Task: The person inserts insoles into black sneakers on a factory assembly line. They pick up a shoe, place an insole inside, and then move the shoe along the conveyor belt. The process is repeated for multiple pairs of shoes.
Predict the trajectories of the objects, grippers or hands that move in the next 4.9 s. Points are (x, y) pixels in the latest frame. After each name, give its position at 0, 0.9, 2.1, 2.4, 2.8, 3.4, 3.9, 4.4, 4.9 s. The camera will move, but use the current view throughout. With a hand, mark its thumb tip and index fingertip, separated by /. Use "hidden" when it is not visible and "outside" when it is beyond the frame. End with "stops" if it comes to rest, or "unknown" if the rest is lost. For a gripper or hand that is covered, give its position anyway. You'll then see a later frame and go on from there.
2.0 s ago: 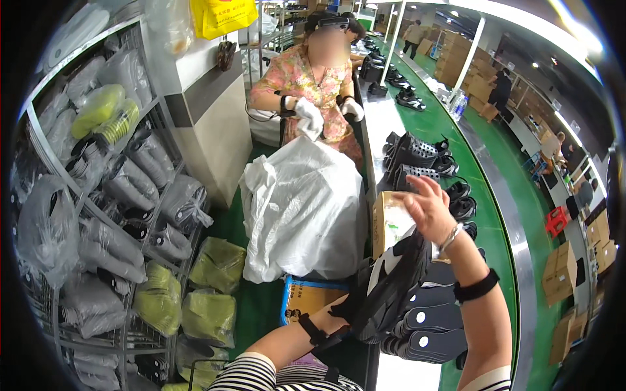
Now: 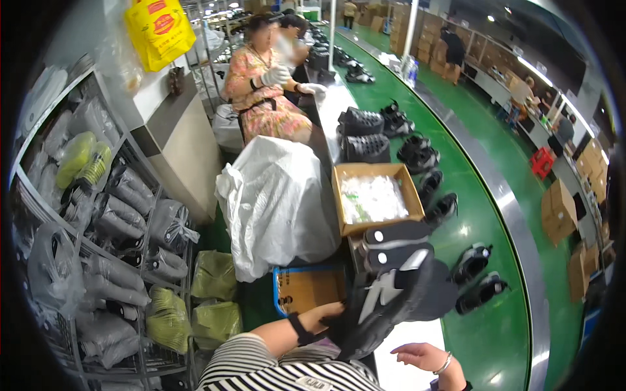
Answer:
black and grey sneaker: (386, 301) (415, 357) (425, 373) (430, 376) (435, 370) (420, 376) stops
black and grey insole: hidden hidden hidden hidden outside outside (421, 387) (417, 388) hidden
left hand: (345, 318)/(355, 310) (403, 369)/(413, 359) (428, 374)/(434, 365) (448, 368)/(436, 372) (421, 389)/(437, 382) (442, 373)/(438, 374) (438, 377)/(440, 378) (440, 377)/(441, 378) (445, 380)/(442, 378)
right hand: (399, 358)/(393, 354) outside outside outside outside outside (412, 390)/outside outside outside

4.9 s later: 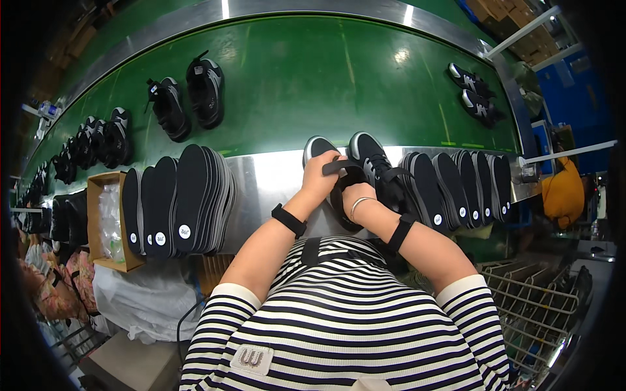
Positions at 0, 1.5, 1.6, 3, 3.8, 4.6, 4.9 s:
black and grey sneaker: (335, 182) (306, 168) (305, 163) (298, 165) stops
black and grey sneaker: (379, 172) (385, 175) (386, 173) (376, 186) (372, 196) (369, 186) (369, 186)
black and grey insole: hidden (431, 190) (431, 190) (440, 226) (392, 232) hidden hidden
left hand: (343, 158)/(341, 160) (329, 209)/(325, 189) (325, 209)/(323, 190) (373, 174)/(368, 167) (378, 177)/(374, 173) stops
right hand: (352, 207)/(352, 206) (371, 226)/(376, 210) (368, 225)/(373, 208) (437, 221)/(434, 228) (394, 229)/(397, 229) (372, 209)/(374, 209) (378, 216)/(376, 213)

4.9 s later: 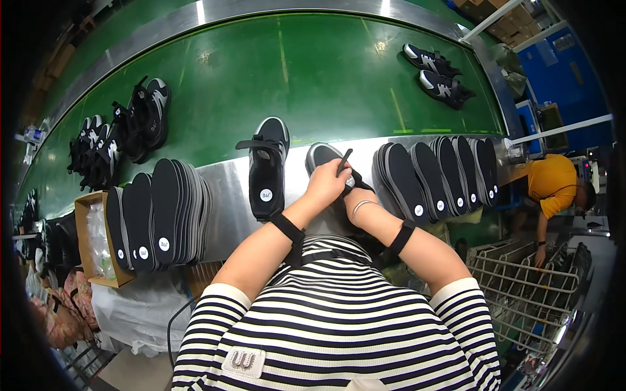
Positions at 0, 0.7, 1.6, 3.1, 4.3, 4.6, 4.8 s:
black and grey sneaker: (268, 168) (268, 168) (268, 168) (253, 146) (217, 110) stops
black and grey sneaker: (338, 183) (346, 195) (333, 184) (293, 159) (255, 103) stops
stack of black insoles: (400, 183) (400, 183) (400, 183) (400, 183) (342, 155) (351, 155) (359, 163)
stack of black insoles: (427, 180) (427, 180) (427, 180) (411, 177) (393, 183) (394, 181) (404, 190)
left hand: (348, 171)/(345, 167) (347, 172)/(345, 167) (345, 220)/(345, 217) (267, 166)/(257, 164) (313, 179)/(311, 144) (320, 178)/(322, 141) (340, 172)/(322, 144)
right hand: (355, 212)/(353, 209) (358, 226)/(359, 217) (358, 227)/(357, 228) (416, 196)/(426, 186) (388, 211)/(411, 189) (390, 208)/(413, 187) (399, 204)/(412, 187)

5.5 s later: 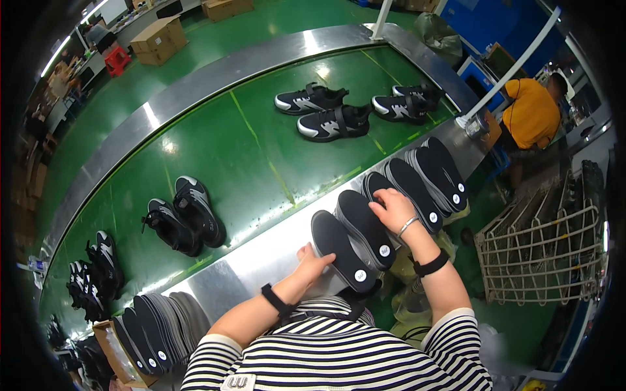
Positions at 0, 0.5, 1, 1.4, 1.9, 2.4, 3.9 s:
black and grey sneaker: (335, 123) (335, 123) (335, 123) (296, 140) (212, 231) (237, 285) (250, 284)
black and grey sneaker: (311, 100) (311, 100) (311, 100) (307, 112) (251, 197) (268, 266) (268, 266)
black and grey insole: hidden hidden hidden hidden hidden (334, 239) (292, 275)
left hand: (333, 253)/(310, 244) (279, 281)/(246, 261) (281, 279)/(252, 261) (287, 276)/(256, 257) (281, 255)/(242, 237) (277, 280)/(257, 263) (263, 255)/(263, 251)
right hand: (372, 205)/(376, 198) (379, 138)/(379, 118) (345, 116)/(343, 112) (337, 152)/(341, 140) (290, 230)/(299, 216) (316, 279)/(315, 264) (307, 290)/(305, 286)

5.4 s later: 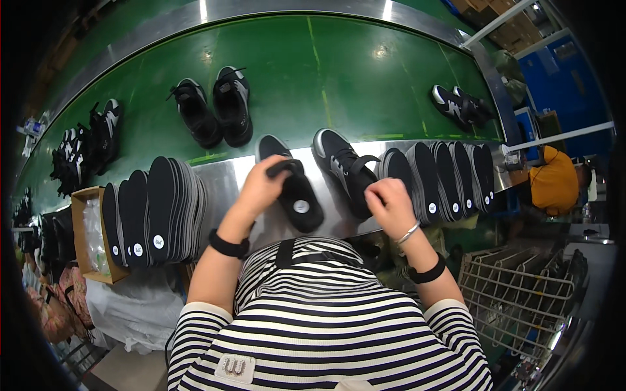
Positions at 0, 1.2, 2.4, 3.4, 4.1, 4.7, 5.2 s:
black and grey sneaker: (291, 184) (276, 173) stops
black and grey sneaker: (346, 171) (347, 191) (356, 198) (358, 201) (364, 203) (363, 201) (354, 186)
black and grey insole: (297, 197) (284, 186) stops
black and grey insole: (398, 174) (428, 218) (383, 217) (374, 212) (373, 211) (371, 210) hidden
small clear plastic packet: hidden hidden hidden hidden hidden (393, 219) (352, 215)
left hand: (287, 173)/(288, 163) (346, 186)/(340, 174) (361, 180)/(353, 180) (369, 185)/(363, 179) (367, 191)/(363, 189) (364, 179)/(357, 176) (348, 218)/(349, 217)
right hand: (363, 203)/(365, 192) (425, 214)/(423, 221) (385, 234)/(387, 231) (382, 233)/(381, 226) (370, 213)/(363, 213) (394, 201)/(390, 203) (376, 238)/(376, 225)

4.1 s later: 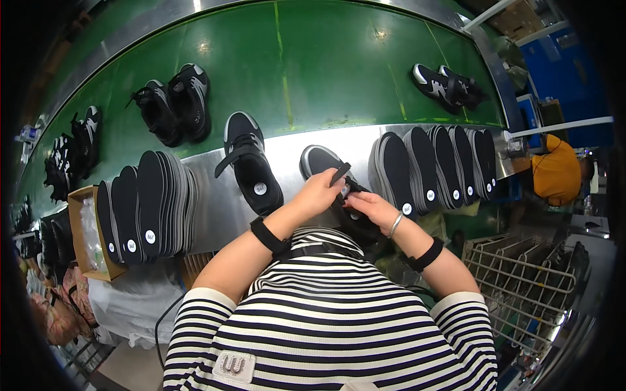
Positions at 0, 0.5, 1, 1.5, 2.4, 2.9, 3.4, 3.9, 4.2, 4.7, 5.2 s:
black and grey sneaker: (252, 163) (252, 163) (252, 163) (252, 163) (270, 146) (278, 146) (263, 116) (241, 59) stops
black and grey sneaker: (340, 194) (337, 192) (325, 177) (325, 176) (305, 133) (311, 134) (302, 109) (285, 52) stops
pair of black and grey sneakers: (447, 87) (447, 87) (447, 87) (447, 87) (447, 87) (447, 87) (447, 87) (447, 87) (447, 87) (447, 87) (443, 48)
small clear plastic packet: hidden (370, 212) (320, 209) hidden hidden hidden hidden hidden hidden hidden hidden
left hand: (342, 181)/(340, 179) (336, 168)/(331, 165) (314, 213)/(317, 211) (76, 233)/(60, 242) (288, 187)/(284, 181) (311, 182)/(304, 175) (283, 126)/(278, 127) (267, 155)/(259, 134) (264, 209)/(246, 172) (267, 215)/(246, 177) (272, 218)/(248, 181)
right hand: (346, 205)/(341, 204) (371, 192)/(367, 194) (352, 232)/(352, 218) (346, 224)/(347, 207) (300, 203)/(301, 184) (311, 203)/(313, 186) (325, 190)/(317, 166) (318, 209)/(316, 197) (380, 126)/(383, 117) (428, 116)/(434, 100) (432, 117)/(435, 109)

